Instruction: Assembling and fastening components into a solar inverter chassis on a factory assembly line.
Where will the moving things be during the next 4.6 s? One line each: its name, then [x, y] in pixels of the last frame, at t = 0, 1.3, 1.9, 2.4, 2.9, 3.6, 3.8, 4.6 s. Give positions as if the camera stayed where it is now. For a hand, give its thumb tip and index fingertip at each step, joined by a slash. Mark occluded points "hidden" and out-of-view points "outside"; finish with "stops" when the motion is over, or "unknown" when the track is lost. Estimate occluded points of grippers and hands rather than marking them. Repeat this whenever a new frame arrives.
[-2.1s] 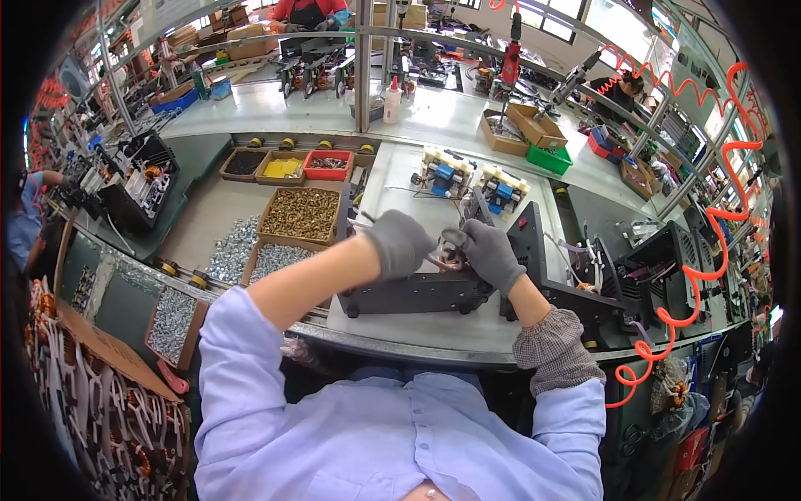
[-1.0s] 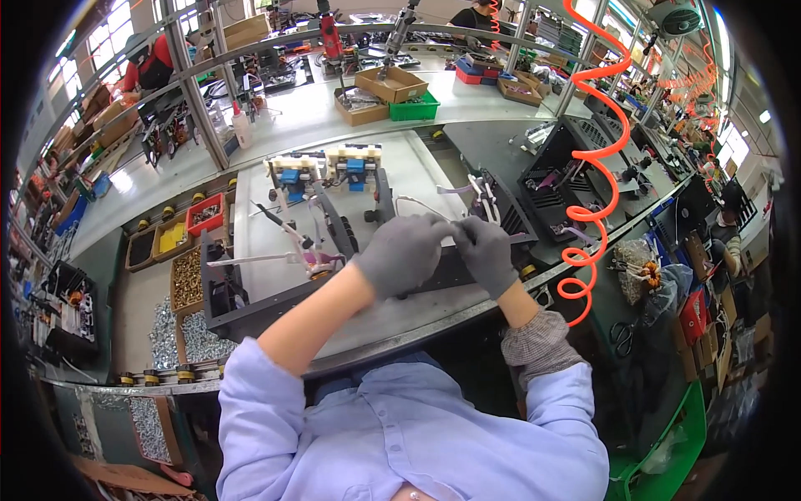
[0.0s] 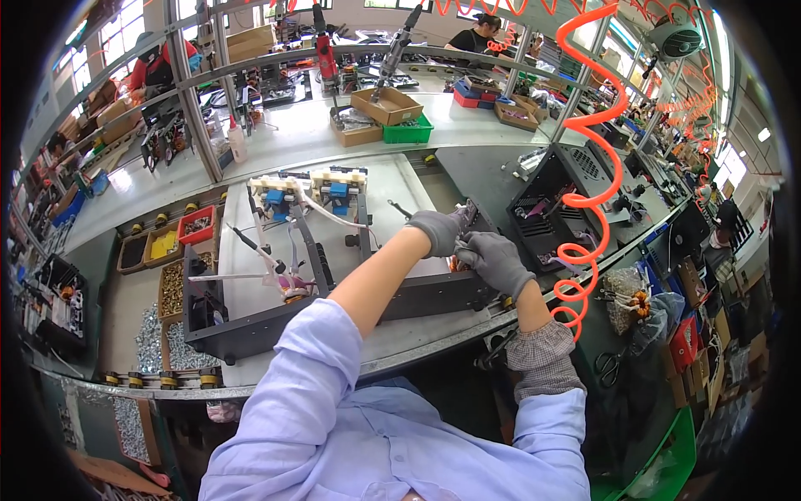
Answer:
black metal inverter chassis: [260, 307] [276, 317] [324, 309] stops
black metal inverter chassis: [432, 276] [402, 283] [257, 306] stops
heatsink module with circuit board: [275, 195] [275, 195] [275, 195] [267, 201] [234, 183] [229, 232] [233, 238] [276, 294]
left hand: [448, 244]/[451, 226] [235, 342]/[217, 326] [277, 328]/[268, 321] [274, 259]/[265, 254] [217, 207]/[234, 216] [230, 211]/[228, 206] [231, 219]/[234, 213] [276, 282]/[283, 284]
right hand: [459, 253]/[470, 250] [464, 224]/[463, 225] [289, 185]/[297, 167] [280, 196]/[280, 172] [281, 155]/[278, 154] [290, 180]/[280, 176] [308, 178]/[307, 172] [309, 198]/[310, 196]

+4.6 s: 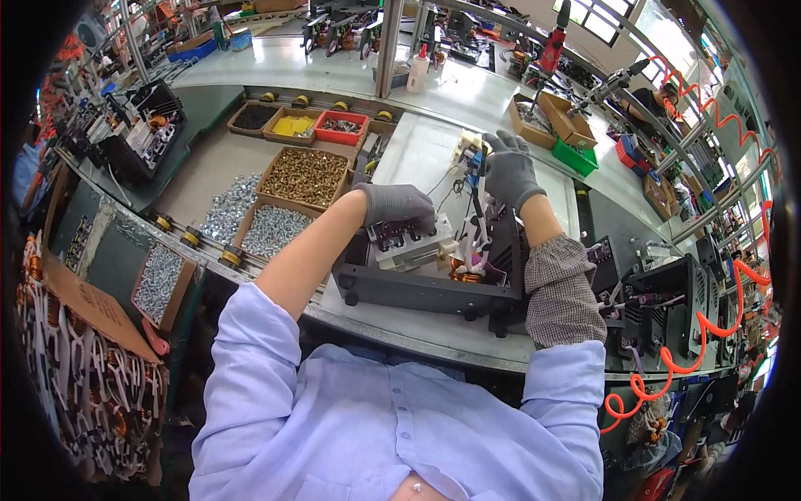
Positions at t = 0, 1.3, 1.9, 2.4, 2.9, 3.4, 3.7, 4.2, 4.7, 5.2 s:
black metal inverter chassis: [428, 276] [428, 276] [428, 276] [428, 276] [428, 276] [428, 276] [429, 257] [457, 234] [447, 228] [447, 228]
black metal inverter chassis: [588, 294] [588, 294] [588, 294] [588, 294] [588, 294] [567, 318] [567, 309] [562, 277] [568, 274] [568, 274]
heatsink module with circuit board: [413, 240] [414, 262] [418, 260] [435, 265] [435, 265] [435, 265] [435, 265] [448, 220] [426, 215] [426, 215]
heatsink module with circuit board: [472, 160] [472, 161] [532, 88] [604, 159] [594, 216] [568, 302] [565, 300] [573, 268] stops
orange coiled air hose: [707, 323] [707, 323] [707, 323] [707, 323] [707, 323] [707, 323] [707, 323] [707, 323] [707, 323] [693, 361]
left hand: [419, 229]/[424, 234] [448, 205]/[441, 204] [433, 248]/[423, 237] [566, 115]/[560, 139] [602, 207]/[579, 188] [567, 310]/[557, 290] [467, 319]/[494, 276] [444, 257]/[435, 217] [329, 232]/[327, 212] [292, 229]/[297, 226]
right hand: [485, 170]/[485, 168] [482, 171]/[492, 141] [577, 92]/[567, 89] [614, 180]/[601, 166] [653, 278]/[638, 255] [626, 320]/[631, 305] [581, 315]/[588, 301] [585, 287]/[592, 275] [541, 430]/[546, 421] [552, 398]/[544, 394]

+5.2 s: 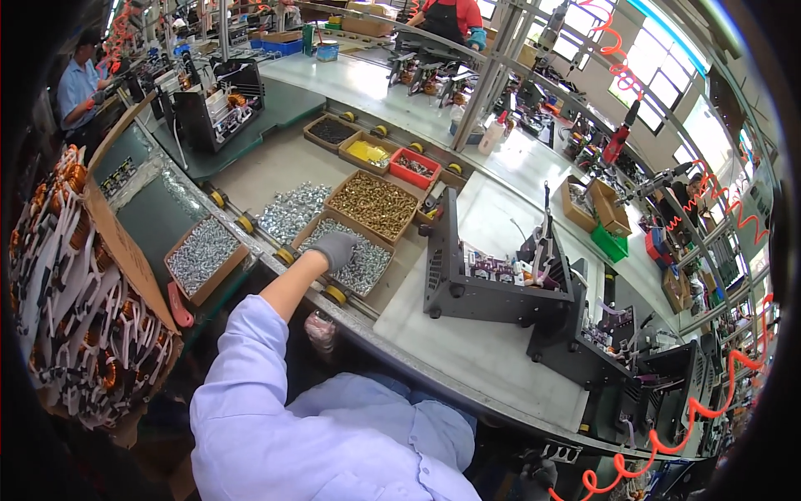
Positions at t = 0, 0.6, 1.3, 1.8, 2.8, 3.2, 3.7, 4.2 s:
silver pneumatic screwdriver: hidden [511, 436] [490, 428] [492, 432] [496, 415] [497, 421] [507, 401] [514, 402]
orange coiled air hose: [688, 420] [716, 437] [696, 443] [698, 456] [650, 452] [654, 453] [669, 442] [666, 444]
left hand: [349, 248]/[353, 246] [334, 224]/[340, 228] [335, 218]/[343, 220] [443, 340]/[453, 338] [493, 319]/[493, 332] [496, 318]/[498, 334] [484, 329]/[491, 339] [508, 237]/[493, 237]
right hand: [548, 458]/[540, 454] [528, 470]/[523, 426] [497, 433]/[484, 409] [497, 436]/[487, 410] [502, 439]/[497, 389] [506, 441]/[495, 394] [499, 428]/[511, 378] [510, 426]/[517, 376]

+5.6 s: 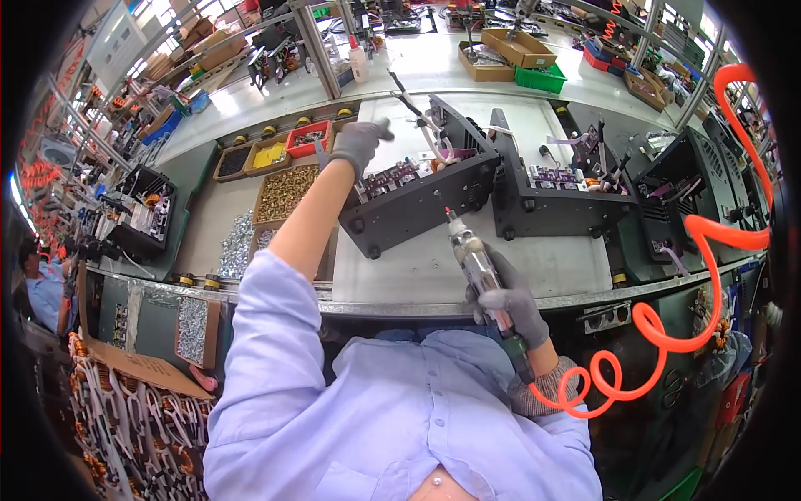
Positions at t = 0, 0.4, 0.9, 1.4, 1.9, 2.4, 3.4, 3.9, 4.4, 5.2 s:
heatsink module with circuit board: [388, 179] [388, 179] [388, 179] [404, 173] [392, 178] [392, 178] [403, 174] [386, 178] [405, 171] [392, 176]
silver pneumatic screwdriver: [484, 283] [476, 319] [450, 315] [433, 304] [452, 314] [451, 336] [434, 308] [457, 328] [437, 308] [465, 336]
orange coiled air hose: [676, 313] [666, 348] [626, 401] [624, 376] [649, 351] [657, 370] [620, 388] [650, 377] [619, 396] [669, 392]
left hand: [388, 139]/[392, 145] [402, 216]/[417, 236] [386, 237]/[388, 257] [393, 164]/[368, 178] [305, 216]/[308, 212] [374, 247]/[392, 260] [387, 171]/[381, 171] [345, 189]/[338, 171] [394, 174]/[388, 168] [344, 234]/[359, 237]
right hand: [489, 304]/[476, 247] [492, 356]/[467, 286] [444, 353]/[452, 282] [427, 327]/[430, 265] [458, 337]/[443, 281] [458, 366]/[441, 302] [422, 328]/[434, 274] [445, 342]/[449, 292] [424, 327]/[435, 275] [458, 350]/[463, 305]

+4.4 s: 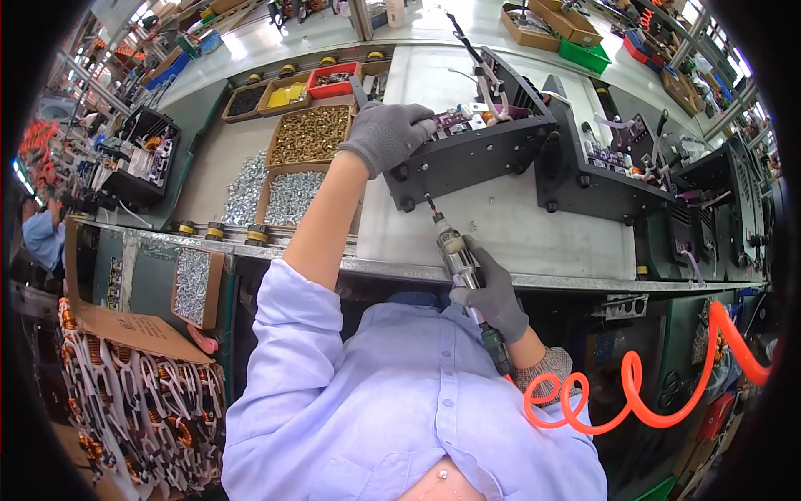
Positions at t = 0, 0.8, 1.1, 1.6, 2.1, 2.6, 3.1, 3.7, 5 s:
heatsink module with circuit board: [444, 123] [430, 126] [430, 126] [430, 126] [430, 126] [430, 126] [437, 124] [419, 124] [419, 124]
silver pneumatic screwdriver: [466, 276] [494, 309] [498, 305] [516, 311] [516, 307] [516, 287] [514, 257] [526, 258] [615, 315]
orange coiled air hose: [638, 388] [684, 392] [676, 364] [686, 392] [687, 408] [670, 405] [681, 348] [693, 294] [717, 390]
left hand: [433, 124]/[423, 118] [372, 186]/[387, 191] [426, 222]/[440, 223] [457, 210]/[466, 210] [461, 209]/[472, 218] [483, 212]/[491, 227] [473, 105]/[453, 100] [489, 127]/[484, 113] [612, 224]/[606, 223]
right hand: [452, 296]/[464, 239] [489, 325]/[491, 274] [497, 321]/[497, 268] [517, 333]/[511, 270] [515, 337]/[509, 271] [510, 325]/[521, 256] [503, 276]/[514, 221] [514, 275]/[525, 220] [610, 340]/[622, 278]

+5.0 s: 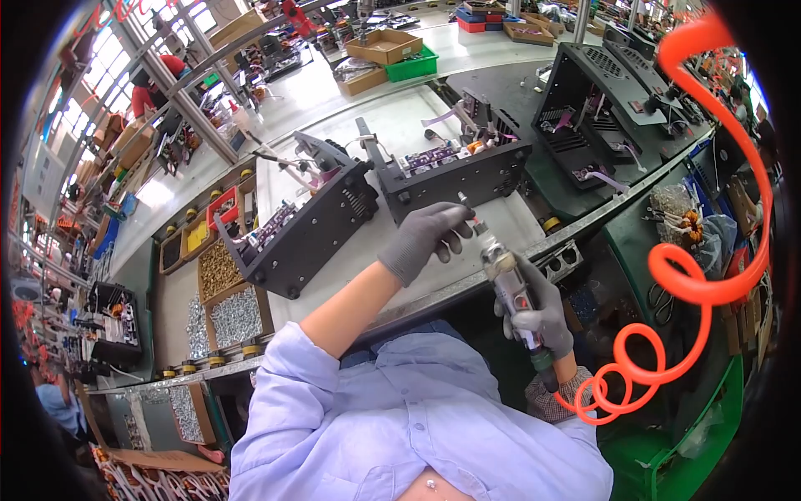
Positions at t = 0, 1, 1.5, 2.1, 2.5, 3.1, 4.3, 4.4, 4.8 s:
heatsink module with circuit board: [432, 159] [447, 151] [442, 153] [428, 159] [428, 159] [428, 159] [435, 155] stops
silver pneumatic screwdriver: [513, 291] [515, 257] [514, 259] [438, 328] [432, 330] [467, 310] [469, 283] stops
orange coiled air hose: [695, 282] [656, 259] [656, 193] [629, 331] [622, 349] [664, 360] [655, 281] [655, 279] [657, 271]
left hand: [460, 214]/[463, 214] [456, 184]/[441, 149] [449, 178]/[433, 135] [349, 274]/[350, 273] [347, 253]/[364, 256] [397, 225]/[407, 232] [419, 152]/[411, 152] stops
right hand: [516, 318]/[507, 252] [512, 271]/[510, 225] [515, 270]/[507, 225] [444, 351]/[426, 294] [433, 355]/[418, 291] [466, 341]/[462, 272] [466, 302]/[467, 246] unknown

